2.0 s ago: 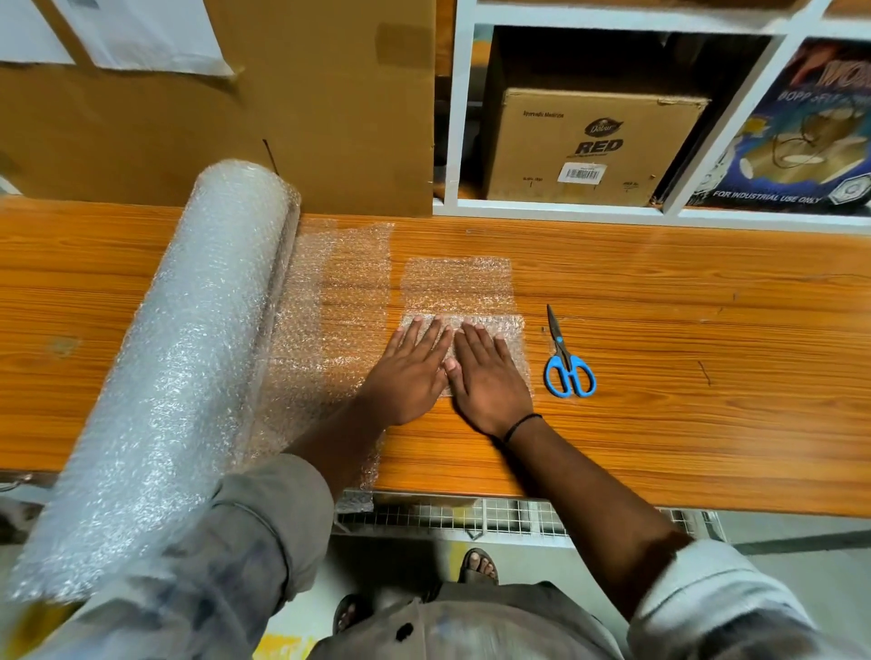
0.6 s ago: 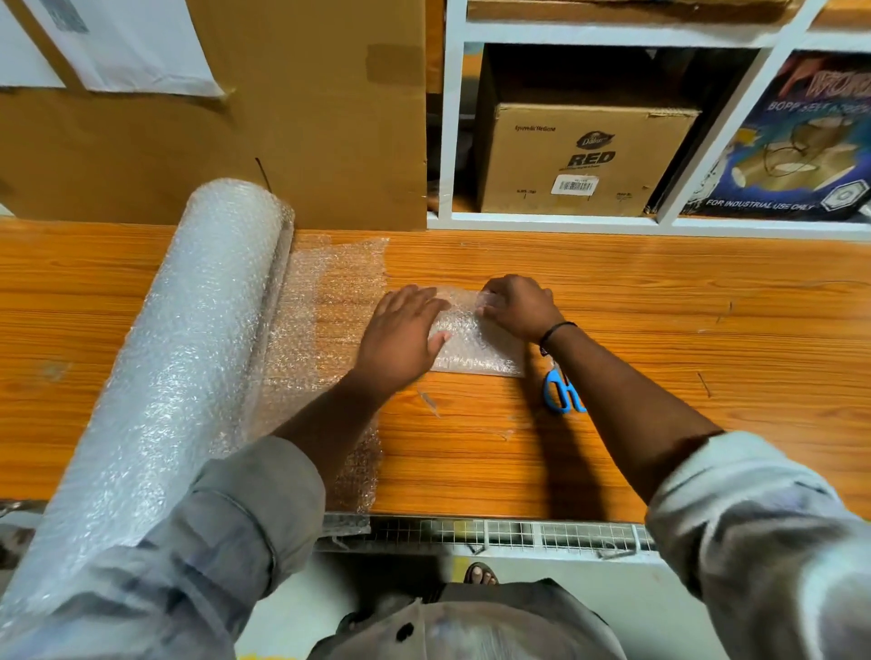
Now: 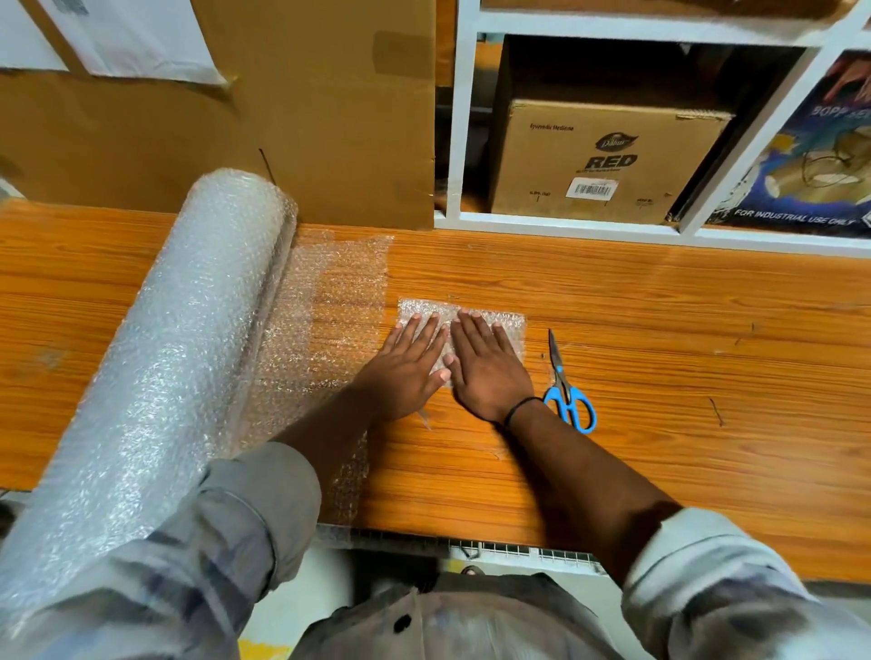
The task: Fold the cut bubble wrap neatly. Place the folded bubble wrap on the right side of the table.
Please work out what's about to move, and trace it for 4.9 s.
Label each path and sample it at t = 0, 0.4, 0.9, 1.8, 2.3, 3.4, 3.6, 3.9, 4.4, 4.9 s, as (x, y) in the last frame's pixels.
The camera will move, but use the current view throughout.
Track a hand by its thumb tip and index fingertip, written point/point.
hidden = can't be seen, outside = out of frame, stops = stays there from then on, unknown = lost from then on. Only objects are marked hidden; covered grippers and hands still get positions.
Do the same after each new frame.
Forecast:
cut bubble wrap piece: (460, 337) (461, 341) (455, 333) (457, 328) (588, 282) (612, 283) (629, 278) stops
cut bubble wrap piece: (320, 362) (320, 362) (320, 362) (320, 362) (320, 362) (320, 362) (320, 362) (320, 362) (330, 374) (344, 376)
left hand: (449, 371)/(441, 326) (436, 359)/(423, 319) (440, 341)/(415, 329) (435, 309)/(431, 287) (574, 257)/(571, 236) (608, 270)/(590, 242) (582, 270)/(558, 247) (478, 311)/(452, 297) (325, 395)/(314, 382) (283, 415)/(271, 365)
right hand: (449, 355)/(458, 322) (465, 377)/(446, 350) (472, 349)/(476, 325) (486, 309)/(493, 287) (622, 268)/(638, 238) (621, 274)/(629, 250) (598, 281)/(599, 256) (508, 333)/(502, 303) (352, 396)/(353, 364) (304, 398)/(333, 351)

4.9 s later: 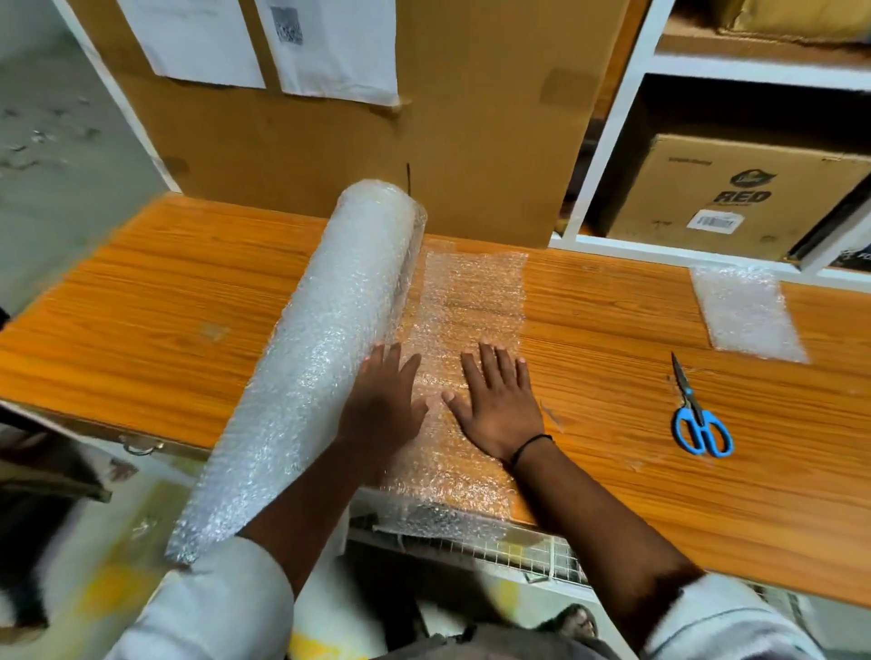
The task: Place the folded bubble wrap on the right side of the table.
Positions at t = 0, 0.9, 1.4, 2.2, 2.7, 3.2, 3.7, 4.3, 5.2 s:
cut bubble wrap piece: (460, 378) (512, 381) (518, 378) (518, 345) (520, 346) (520, 352) (514, 368) (519, 345) (515, 343)
left hand: (422, 406)/(412, 358) (493, 434)/(493, 383) (496, 410)/(502, 373) (491, 372)/(483, 331) (485, 405)/(494, 374) (487, 430)/(488, 418) (506, 383)/(505, 384) (508, 358)/(511, 322) (510, 400)/(507, 386)
right hand: (448, 391)/(468, 351) (500, 420)/(511, 374) (491, 538)/(497, 466) (518, 348)/(516, 337) (492, 437)/(501, 396) (504, 450)/(513, 402) (537, 413)/(539, 408) (538, 329)/(534, 313) (518, 385)/(520, 354)

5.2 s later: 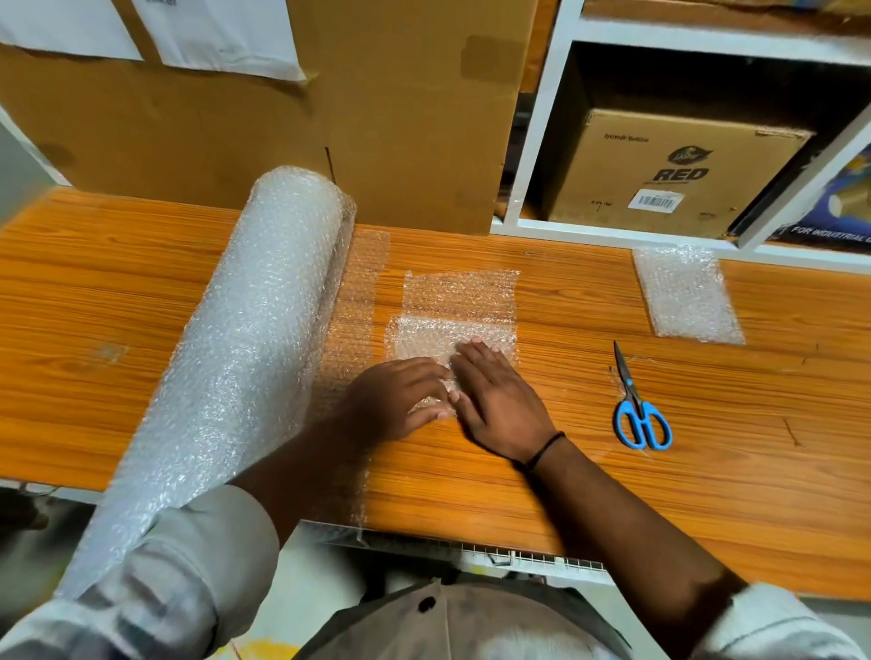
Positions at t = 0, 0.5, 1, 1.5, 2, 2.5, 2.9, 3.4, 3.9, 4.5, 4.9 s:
cut bubble wrap piece: (456, 340) (467, 329) (460, 312) (461, 309) (471, 296) (461, 290) (466, 288) (479, 312) (512, 304) (676, 284) (696, 287)
left hand: (445, 409)/(444, 392) (457, 309)/(455, 298) (447, 320)/(438, 290) (449, 312)/(435, 281) (454, 299)/(440, 267) (456, 303)/(438, 274) (461, 307)/(445, 273) (449, 324)/(474, 294) (486, 300)/(477, 266) (661, 288)/(647, 258) (688, 299)/(672, 269)
right hand: (453, 392)/(458, 356) (487, 333)/(492, 329) (472, 308)/(472, 276) (460, 314)/(467, 286) (493, 261)/(485, 259) (464, 297)/(461, 272) (472, 294)/(475, 267) (497, 294)/(502, 291) (538, 283)/(539, 268) (694, 269)/(708, 253) (723, 278)/(735, 267)

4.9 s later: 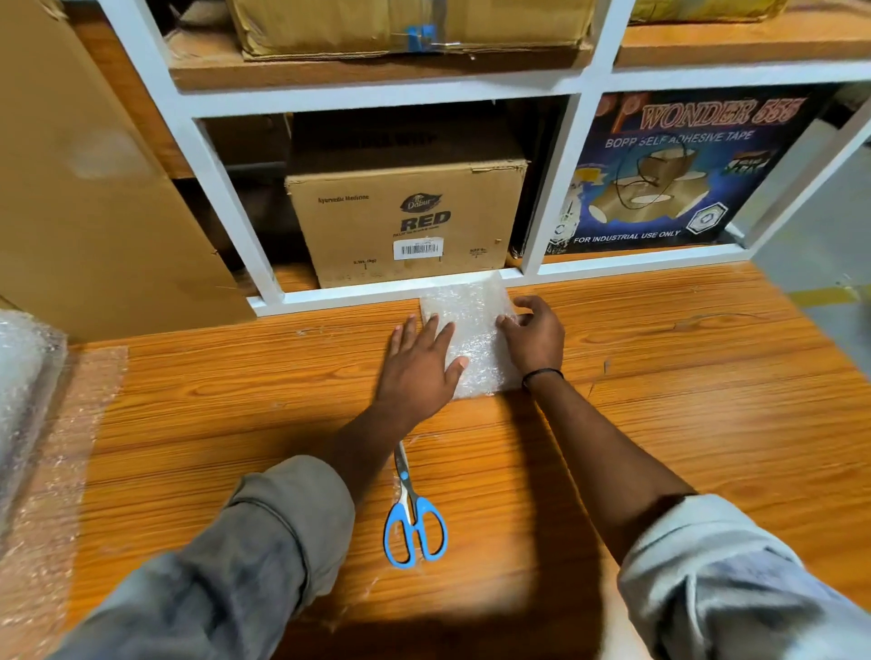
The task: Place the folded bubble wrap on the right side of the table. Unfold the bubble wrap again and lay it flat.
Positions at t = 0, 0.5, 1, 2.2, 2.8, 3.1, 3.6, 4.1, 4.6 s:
large bubble wrap roll: (20, 388) (20, 388) (20, 388) outside outside outside outside outside outside
left hand: (462, 355)/(447, 319) (460, 357)/(447, 320) (459, 359)/(444, 321) outside outside outside outside outside outside
right hand: (499, 318)/(511, 302) (468, 334)/(474, 303) (463, 340)/(472, 307) (14, 617)/(32, 558) outside (13, 642)/(50, 561) outside outside/(19, 562) outside

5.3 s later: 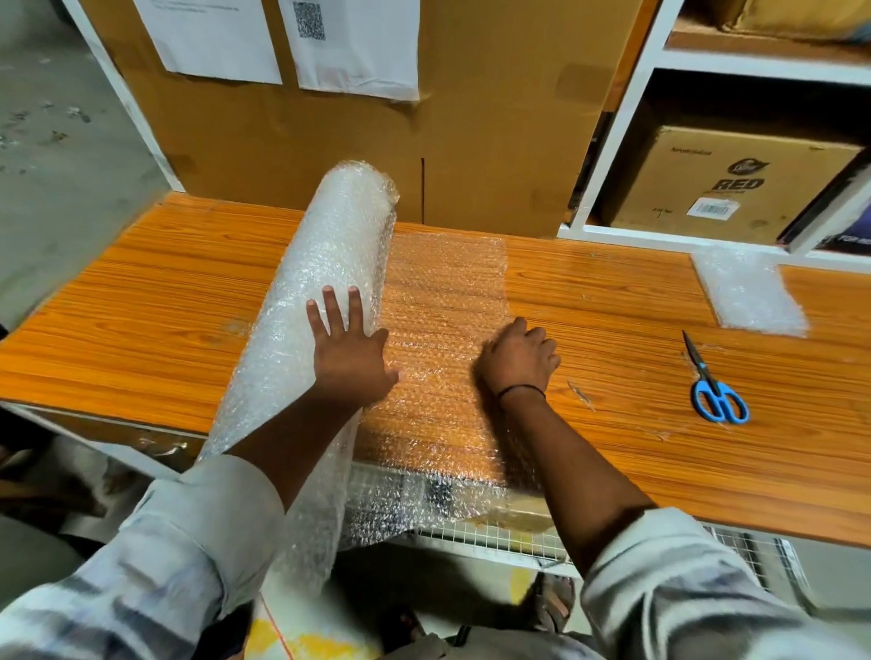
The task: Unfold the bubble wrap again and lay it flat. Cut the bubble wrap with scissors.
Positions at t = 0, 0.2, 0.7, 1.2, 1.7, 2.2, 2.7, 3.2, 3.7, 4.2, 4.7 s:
large bubble wrap roll: (310, 351) (313, 353) (368, 348) (381, 348) stops
blue-handled scissors: (710, 382) (710, 382) (710, 382) (710, 382) (705, 384) (638, 430) (584, 549) (570, 618) (559, 658) (546, 620) (546, 611)
left hand: (406, 367)/(380, 326) (409, 366)/(381, 322) (457, 360)/(428, 308) (469, 373)/(445, 327) (528, 415)/(508, 366) (555, 548)/(524, 460) (485, 571)/(481, 509) (490, 541)/(487, 531) (502, 547)/(505, 536) (504, 556)/(496, 514) (503, 530)/(503, 519)
right hand: (494, 346)/(516, 335) (512, 341)/(518, 334) (593, 344)/(591, 339) (634, 369)/(651, 365) (713, 405)/(724, 401) (650, 468)/(648, 440) (576, 596)/(577, 561) (556, 659)/(561, 622) outside (534, 651)/(520, 633) (539, 640)/(521, 623)

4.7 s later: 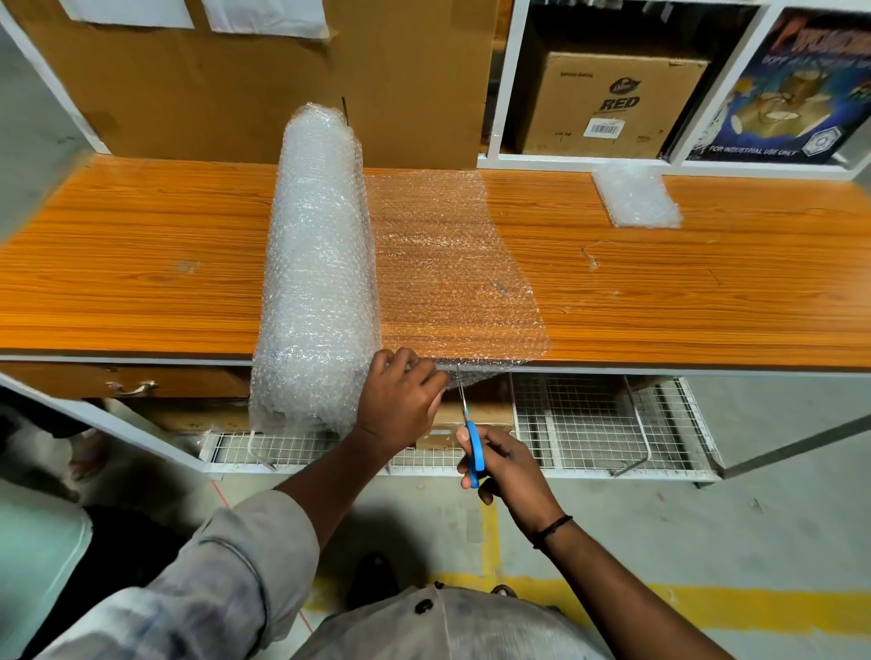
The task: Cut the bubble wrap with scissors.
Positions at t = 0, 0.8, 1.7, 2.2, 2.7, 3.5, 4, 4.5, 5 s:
blue-handled scissors: (470, 426) (464, 414) (459, 396) (459, 386) (458, 373) (452, 344) (451, 330) (452, 328) (451, 323)
left hand: (437, 386)/(437, 378) (439, 388)/(438, 380) (438, 389)/(437, 381) (432, 388)/(437, 381) (433, 387)/(434, 384) (433, 382)/(436, 380) (434, 380)/(434, 380) (432, 349)/(431, 346) (427, 307)/(424, 301)
right hand: (460, 434)/(452, 438) (452, 427)/(448, 424) (449, 406)/(447, 409) (450, 393)/(448, 403) (447, 375)/(444, 387) (443, 343)/(444, 367) (442, 334)/(449, 355) (450, 338)/(449, 352) (441, 320)/(441, 348)

